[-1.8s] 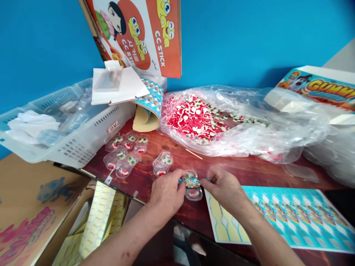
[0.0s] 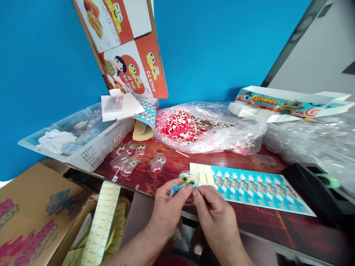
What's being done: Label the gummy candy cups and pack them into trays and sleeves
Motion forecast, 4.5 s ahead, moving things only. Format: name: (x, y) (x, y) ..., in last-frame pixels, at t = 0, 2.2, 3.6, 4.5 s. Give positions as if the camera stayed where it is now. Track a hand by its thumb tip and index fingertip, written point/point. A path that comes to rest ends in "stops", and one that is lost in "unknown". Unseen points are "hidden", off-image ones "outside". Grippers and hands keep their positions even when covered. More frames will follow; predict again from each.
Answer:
right hand: (196, 192)/(194, 196) (223, 183)/(220, 182) (231, 186)/(222, 179) (221, 177)/(215, 177)

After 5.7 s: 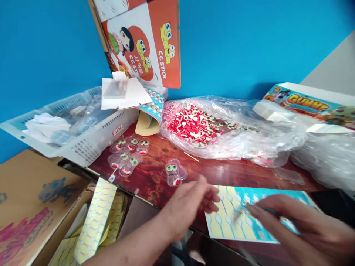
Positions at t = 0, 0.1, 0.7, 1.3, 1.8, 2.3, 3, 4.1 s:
clear gummy candy cup: (175, 173) (175, 173) (175, 173) (175, 173) (174, 173) (176, 175) (202, 203) (243, 227)
blue gummy label sticker: (244, 210) (199, 194) (180, 168) (176, 174) (177, 174) (177, 176) (190, 199) (222, 215)
left hand: (201, 178)/(218, 193) (186, 181)/(197, 193) (174, 168)/(174, 167) (169, 170)/(167, 171) (170, 173)/(173, 170) (168, 174)/(162, 169) (206, 205)/(206, 202) (234, 221)/(217, 200)
right hand: (248, 208)/(246, 210) (214, 192)/(222, 202) (185, 161)/(188, 165) (181, 169)/(188, 175) (182, 171)/(184, 175) (176, 166)/(180, 165) (211, 213)/(204, 213) (253, 232)/(232, 224)

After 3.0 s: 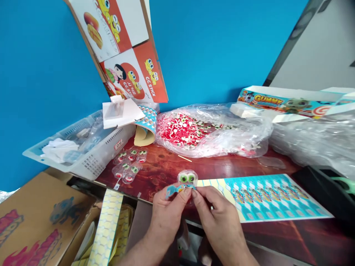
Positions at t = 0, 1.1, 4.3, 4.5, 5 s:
clear gummy candy cup: (187, 187) (226, 202) hidden hidden hidden
blue gummy label sticker: (182, 189) (214, 200) hidden hidden hidden
blue gummy label sticker: (239, 197) (239, 197) hidden (168, 183) (164, 178)
left hand: (190, 188)/(192, 187) (210, 195)/(201, 185) (156, 185)/(159, 180) (157, 188)/(158, 182) (155, 179)/(156, 178)
right hand: (194, 193)/(191, 196) (224, 201)/(212, 200) unknown

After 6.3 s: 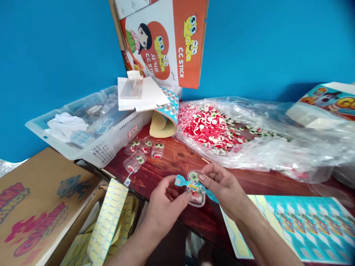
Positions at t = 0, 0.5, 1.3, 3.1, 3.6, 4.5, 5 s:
clear gummy candy cup: (195, 189) (218, 210) (257, 252) hidden hidden hidden hidden
clear gummy candy cup: (135, 162) (135, 162) (135, 162) (154, 171) (200, 189) stops
blue gummy label sticker: (195, 188) (211, 210) (253, 247) hidden hidden hidden hidden
blue gummy label sticker: (286, 223) (286, 223) (286, 223) (286, 223) (286, 223) (233, 202) (205, 192)
flat sheet of blue labels: (288, 225) (288, 225) (288, 225) hidden (297, 230) (303, 224) (303, 224)
left hand: (191, 192)/(184, 180) (216, 209)/(213, 205) (271, 248)/(257, 230) (160, 177)/(157, 167) (246, 224)/(237, 203) (287, 255)/(268, 228) (199, 186)/(195, 195)
right hand: (197, 176)/(201, 177) (229, 226)/(220, 225) (268, 253)/(255, 264) unknown

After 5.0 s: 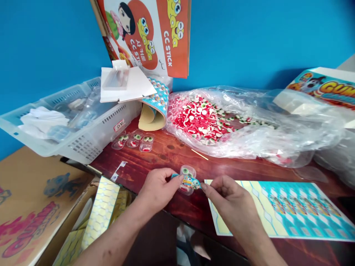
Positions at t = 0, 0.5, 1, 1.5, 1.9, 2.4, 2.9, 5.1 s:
clear gummy candy cup: (187, 180) (187, 180) (188, 183) (196, 198) (224, 220) (249, 247) (252, 242) hidden
blue gummy label sticker: (190, 182) (188, 178) (188, 182) (195, 197) (211, 214) (244, 239) (248, 236) hidden
left hand: (183, 177)/(180, 185) (184, 175)/(175, 179) (182, 176)/(175, 167) (202, 195)/(197, 197) (232, 227)/(226, 217) (246, 230)/(238, 222) (224, 210)/(210, 196) (245, 198)/(242, 176)
right hand: (202, 183)/(211, 194) (195, 176)/(203, 185) (193, 174)/(195, 175) (230, 191)/(235, 184) (227, 229)/(212, 216) (253, 243)/(233, 216) (265, 246)/(237, 241) (274, 188)/(268, 190)

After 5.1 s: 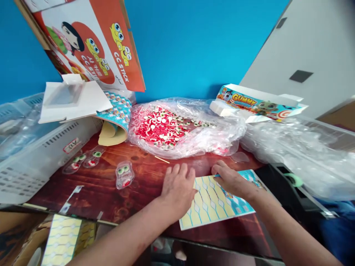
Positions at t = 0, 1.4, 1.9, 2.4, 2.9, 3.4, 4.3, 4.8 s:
blue gummy label sticker: (228, 194) (228, 194) (194, 201) (128, 216) (111, 168) (112, 172) (120, 164) (94, 150)
left hand: (195, 191)/(192, 172) (211, 183)/(208, 183) (210, 185)/(209, 184) (145, 222)/(148, 212) (113, 171)/(116, 165) (114, 173)/(116, 172) (118, 181)/(115, 170) (116, 180)/(113, 170)
right hand: (216, 175)/(213, 178) (233, 193)/(218, 181) unknown

